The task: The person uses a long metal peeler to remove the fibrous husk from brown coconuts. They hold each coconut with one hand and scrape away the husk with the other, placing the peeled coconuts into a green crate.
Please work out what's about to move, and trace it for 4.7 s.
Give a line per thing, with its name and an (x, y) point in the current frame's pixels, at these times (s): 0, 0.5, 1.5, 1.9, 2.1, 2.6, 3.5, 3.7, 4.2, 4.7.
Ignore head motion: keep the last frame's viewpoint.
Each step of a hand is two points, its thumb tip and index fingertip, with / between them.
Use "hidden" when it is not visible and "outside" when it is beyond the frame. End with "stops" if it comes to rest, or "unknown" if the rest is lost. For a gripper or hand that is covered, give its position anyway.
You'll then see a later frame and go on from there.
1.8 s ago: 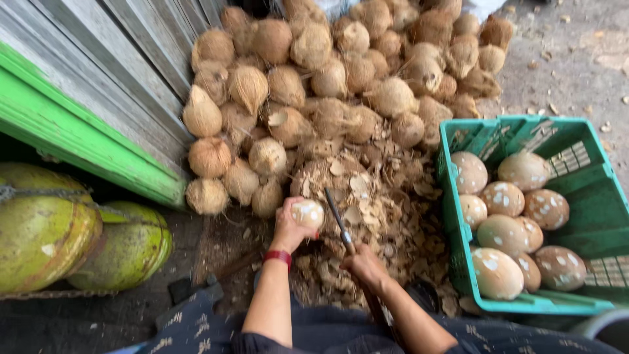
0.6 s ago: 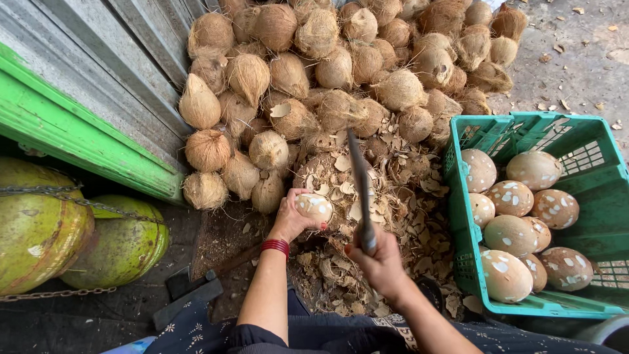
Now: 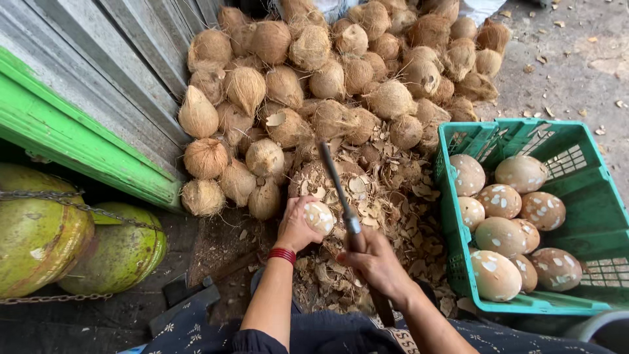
long metal peeling knife: (351, 221) (349, 232) (345, 242) (351, 237) (353, 233) (359, 238) (347, 239) (345, 238) (363, 237) (350, 243)
left hand: (321, 233)/(315, 199) (325, 236)/(319, 202) (325, 226)/(292, 200) (333, 230)/(313, 196) (330, 232)/(312, 195) (325, 241)/(319, 200) (332, 237)/(315, 195) (336, 238)/(314, 197) (327, 237)/(314, 201) (326, 239)/(302, 202)
right hand: (344, 259)/(358, 257) (350, 265)/(355, 258) (343, 273)/(349, 264) (346, 260)/(349, 254) (350, 265)/(354, 261) (357, 259)/(359, 245) (346, 257)/(348, 252) (350, 265)/(351, 261) (358, 265)/(362, 259) (349, 273)/(350, 267)

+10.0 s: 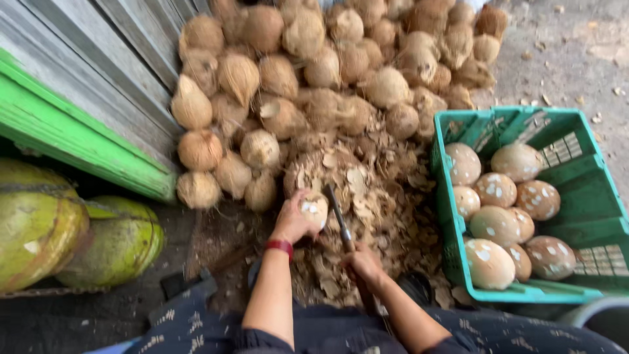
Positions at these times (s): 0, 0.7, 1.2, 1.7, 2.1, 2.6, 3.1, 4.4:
long metal peeling knife: (345, 233) (344, 224) (346, 225) (344, 221) (340, 220) (342, 217) (349, 227) (342, 228)
left hand: (317, 233)/(309, 192) (327, 224)/(315, 194) (331, 223)/(315, 189) (318, 225)/(308, 187) (317, 224)/(312, 187) (321, 222)/(309, 194) (321, 223)/(304, 193) (331, 229)/(315, 192)
right hand: (341, 265)/(344, 258) (344, 247)/(345, 244) (344, 247)/(347, 243) (344, 244)/(345, 240) (340, 250)/(344, 246) (341, 250)/(343, 244) (345, 257)/(349, 252) (343, 250)/(346, 247)

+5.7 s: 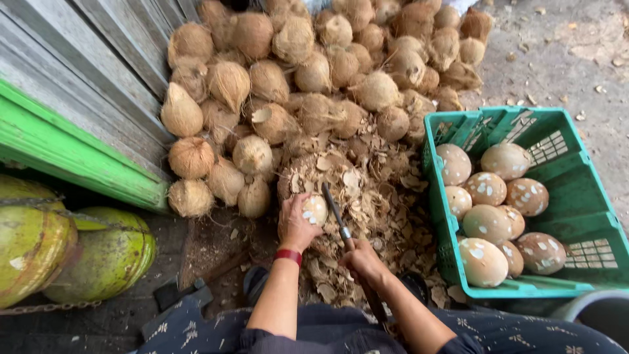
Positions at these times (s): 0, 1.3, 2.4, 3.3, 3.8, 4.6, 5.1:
long metal peeling knife: (344, 231) (323, 230) (349, 218) (338, 225) (344, 229) (339, 231) (339, 236)
left hand: (322, 232)/(309, 195) (318, 207)/(302, 189) (326, 214)/(306, 184) (329, 231)/(311, 199) (330, 232)/(311, 197) (325, 231)/(303, 200) (321, 232)/(302, 200)
right hand: (340, 261)/(345, 256) (342, 261)/(339, 257) (337, 245)/(344, 240) (341, 256)/(343, 253) (340, 256)/(347, 251) (335, 261)/(341, 257) (336, 267)/(340, 262)

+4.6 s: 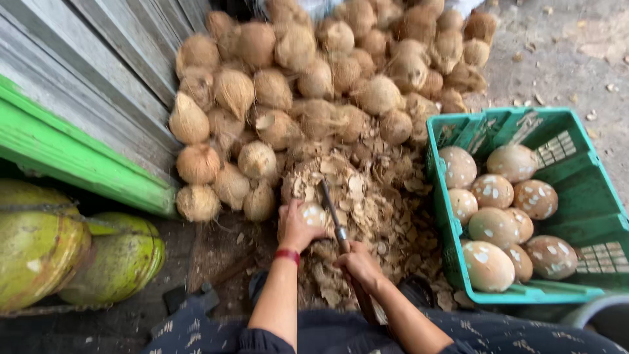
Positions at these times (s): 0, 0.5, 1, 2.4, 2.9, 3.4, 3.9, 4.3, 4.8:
small peeled coconut: (312, 216) (313, 214) (316, 210) (315, 224) (310, 220) (309, 213) (296, 216) (283, 236) (101, 312)
left hand: (327, 232)/(305, 201) (323, 233)/(304, 201) (318, 234)/(313, 198) (324, 235)/(302, 198) (319, 227)/(306, 191) (328, 226)/(303, 191) (314, 231)/(296, 196) (305, 251)/(277, 216) (244, 219)/(214, 199)
right hand: (337, 262)/(342, 258) (338, 268)/(342, 262) (349, 262)/(354, 255) (352, 262)/(356, 257) (348, 260)/(351, 254) (346, 261)/(349, 255) (341, 258)/(345, 248) (344, 255)/(347, 249) (346, 252)/(349, 249)

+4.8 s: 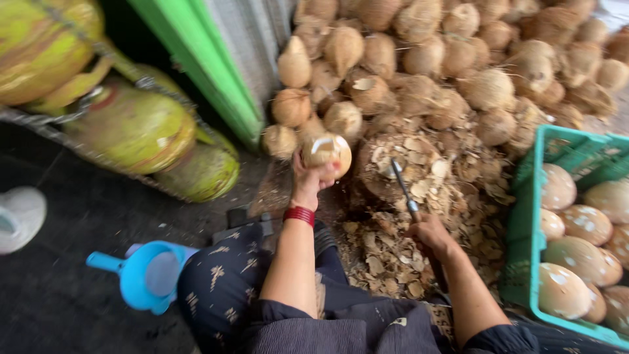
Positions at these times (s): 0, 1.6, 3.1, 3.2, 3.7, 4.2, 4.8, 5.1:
long metal peeling knife: (412, 206) (418, 211) (495, 193) (483, 202) (445, 309) (444, 307) (442, 306) (430, 280)
small peeled coconut: (327, 155) hidden (621, 206) stops
small white piece of coconut flesh: (391, 170) (391, 170) (379, 164) (383, 170) (452, 219) (443, 229) (409, 220) (375, 200)
right hand: (406, 233)/(410, 231) (408, 238)/(410, 235) (486, 216)/(479, 221) (489, 225)/(481, 231) (449, 331)/(510, 269) (438, 335)/(460, 251) (420, 333)/(428, 240) (412, 304)/(411, 244)

